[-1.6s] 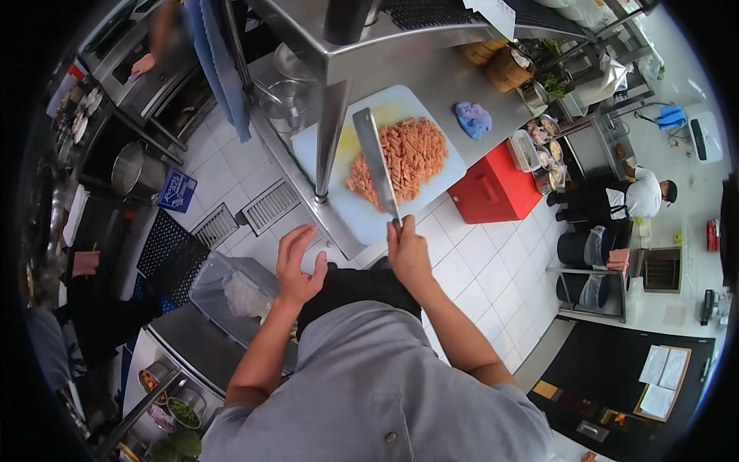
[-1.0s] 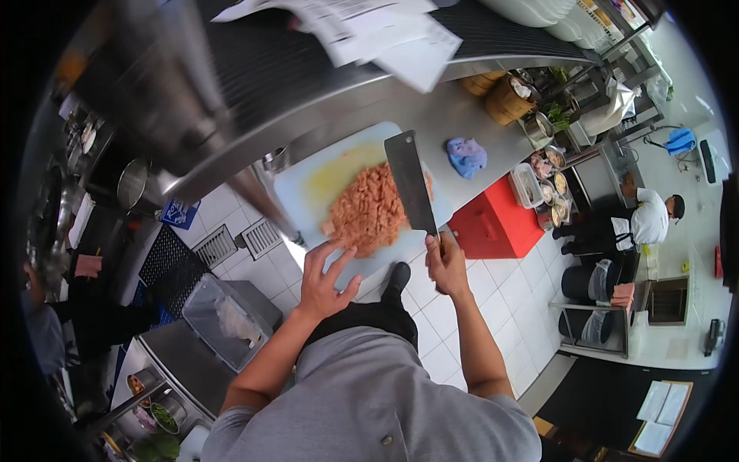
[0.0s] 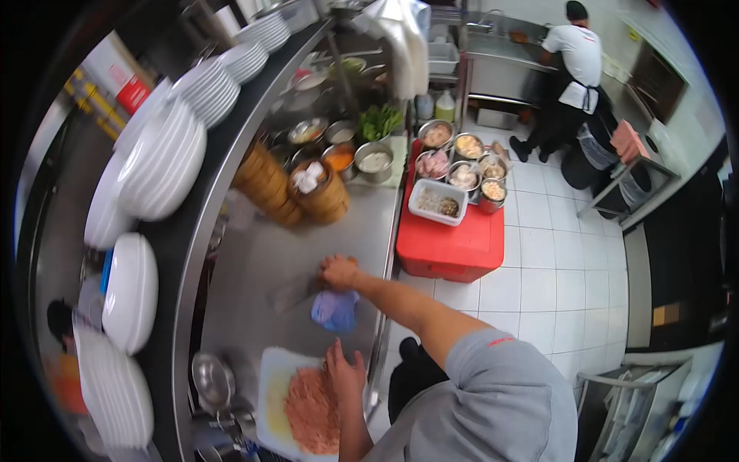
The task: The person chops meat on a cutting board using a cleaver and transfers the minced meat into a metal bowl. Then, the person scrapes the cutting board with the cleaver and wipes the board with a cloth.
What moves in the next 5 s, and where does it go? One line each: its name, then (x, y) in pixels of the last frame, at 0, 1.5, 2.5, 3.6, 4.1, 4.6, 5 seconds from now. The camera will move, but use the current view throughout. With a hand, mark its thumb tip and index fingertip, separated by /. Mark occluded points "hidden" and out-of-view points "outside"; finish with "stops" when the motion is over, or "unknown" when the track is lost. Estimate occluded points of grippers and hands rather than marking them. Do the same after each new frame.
steel cleaver with wooden handle: (300, 289) (323, 270) stops
deep matte steel bowl: hidden hidden hidden hidden (381, 89) (364, 95) (336, 100)
left hand: (356, 355)/(339, 342) (489, 224)/(483, 236) (512, 146)/(509, 149) (454, 99)/(456, 104) (508, 127)/(510, 133) (502, 128)/(503, 134) (510, 112)/(512, 116)
right hand: (325, 286)/(321, 278) (593, 240)/(594, 244) (467, 90)/(467, 91) (340, 121)/(342, 123) (394, 87)/(392, 89) (379, 93)/(380, 95) (348, 103)/(350, 105)

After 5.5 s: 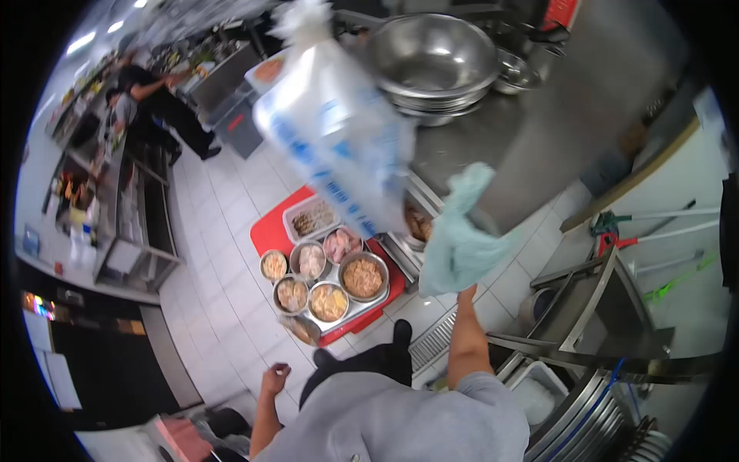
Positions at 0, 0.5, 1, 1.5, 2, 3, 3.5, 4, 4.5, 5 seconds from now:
small shiny steel bowl: hidden hidden hidden hidden hidden hidden hidden hidden (445, 102) (296, 215)
left hand: (289, 369)/(286, 367) (255, 384)/(254, 387) (265, 354)/(264, 352) (288, 372)/(273, 365) (332, 256)/(333, 236) (419, 106)/(393, 62) (416, 57)/(403, 26) (413, 17)/outside (399, 51)/(397, 28) (235, 238)/(240, 229)
right hand: (461, 273)/(459, 281) (398, 358)/(405, 363) (419, 330)/(425, 335) (548, 260)/(560, 255) (502, 34)/(497, 53) (477, 28)/(484, 21) (524, 11)/(516, 17) (473, 45)/(473, 44) (575, 28)/(568, 31) (598, 79)/(588, 81)

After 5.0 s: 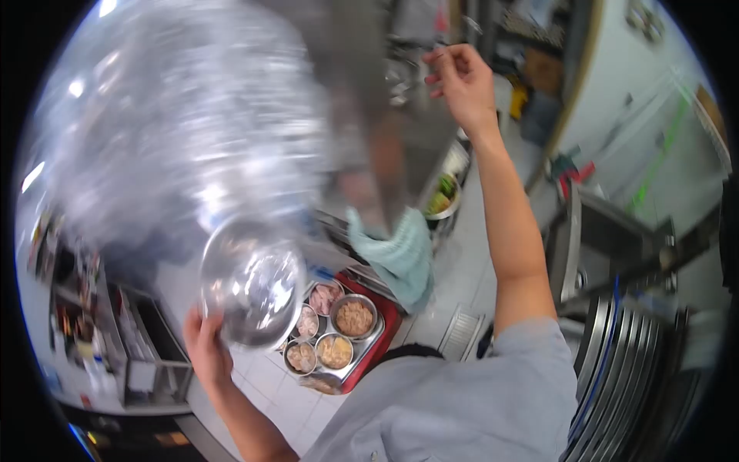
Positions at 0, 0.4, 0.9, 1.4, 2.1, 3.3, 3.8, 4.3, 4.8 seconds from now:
small shiny steel bowl: (253, 283) (310, 348) (350, 359) (332, 367) (283, 374) (193, 335) (224, 353) (270, 375) (251, 411)
deep matte steel bowl: hidden (450, 213) (444, 214) (463, 227) (437, 379) (371, 369) (471, 286) (456, 225) hidden
left hand: (216, 313)/(218, 306) (295, 373)/(294, 373) (330, 386)/(329, 385) (321, 393)/(321, 393) (275, 384)/(274, 384) (192, 345)/(191, 347) (234, 361)/(234, 361) (263, 369)/(260, 367) (255, 420)/(253, 419)
right hand: (435, 59)/(433, 65) (470, 226)/(468, 228) (436, 222)/(438, 228) (460, 248)/(460, 249) (443, 397)/(446, 395) (388, 411)/(397, 407) (467, 302)/(467, 307) (456, 247)/(452, 254) (438, 348)/(445, 350)

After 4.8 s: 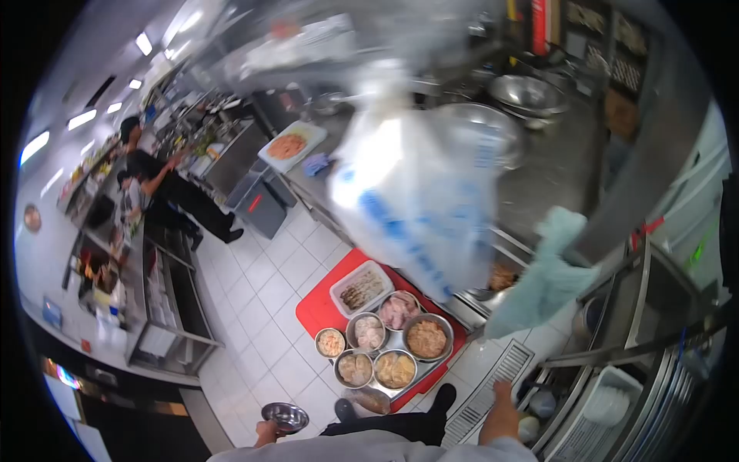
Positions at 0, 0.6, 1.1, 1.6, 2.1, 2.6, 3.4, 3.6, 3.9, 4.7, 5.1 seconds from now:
steel cleaver with wooden handle: (338, 156) (338, 156) (338, 156) (338, 153) (342, 155) (311, 140) (297, 153) (295, 155) (290, 153) (280, 135) (280, 129)
small shiny steel bowl: (284, 417) (234, 367) (202, 267) (196, 210) (223, 153) (303, 133) (326, 133) stops
left hand: (284, 425)/(282, 423) (229, 376)/(232, 376) (195, 280)/(197, 282) (190, 222)/(189, 224) (215, 160)/(216, 160) (292, 137)/(292, 139) (254, 150)/(256, 147) (249, 149)/(251, 146) (245, 142)/(246, 139) (259, 134)/(263, 128) (264, 136)/(267, 131)
right hand: (494, 381)/(499, 383) (377, 361)/(384, 358) (279, 238)/(283, 236) (326, 175)/(333, 169) (323, 175)/(330, 177) (289, 161)/(291, 166) (284, 159)/(287, 164) (281, 162)/(281, 168) (277, 157)/(278, 164) (263, 150)/(269, 144) (265, 142)/(269, 136)

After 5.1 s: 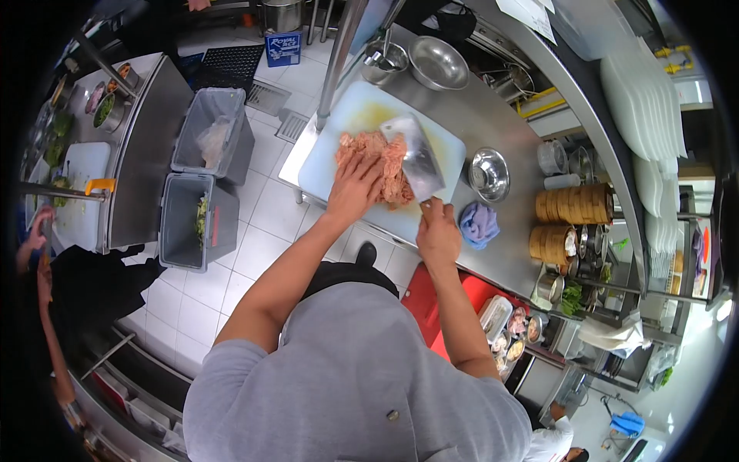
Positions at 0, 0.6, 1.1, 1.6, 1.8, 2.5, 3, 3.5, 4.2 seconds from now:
steel cleaver with wooden handle: (417, 159) (455, 187) (466, 138) (449, 160) (422, 156) (427, 155) (405, 163) (403, 152) (405, 161)
left hand: (383, 181)/(382, 163) (377, 175)/(355, 147) (391, 182)/(385, 171) (386, 181)/(382, 170) (383, 178)/(382, 167) (377, 180)/(375, 171) (377, 191)/(366, 174) (389, 206)/(357, 178) (384, 210)/(360, 180)
right hand: (426, 218)/(434, 202) (455, 231)/(456, 230) (454, 195)/(460, 187) (437, 192)/(441, 184) (434, 189)/(439, 181) (437, 187)/(443, 183) (428, 195)/(433, 186) (430, 193)/(431, 176) (430, 198)/(434, 187)

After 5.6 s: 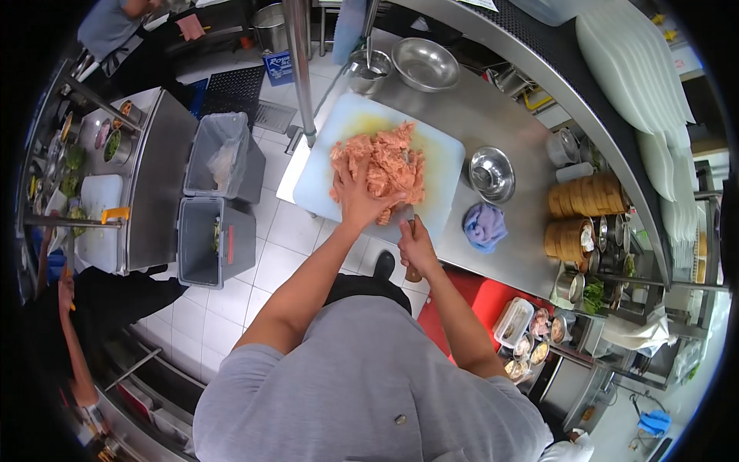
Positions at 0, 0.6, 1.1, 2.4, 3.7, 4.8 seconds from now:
steel cleaver with wooden handle: (408, 210) (437, 193) (521, 201) (522, 200) (545, 199) (433, 169)
pile of minced meat: (381, 169) (411, 150) (510, 157) (484, 182) (495, 186) (483, 185)
left hand: (400, 195)/(366, 153) (437, 183)/(405, 138) (528, 188)/(510, 144) (509, 171)/(511, 160) (498, 205)/(497, 191) (389, 219)/(376, 173)
right hand: (402, 219)/(404, 224) (434, 211)/(433, 208) (516, 218)/(513, 220) (509, 227)/(509, 232) (529, 234)/(527, 232) (436, 211)/(442, 199)

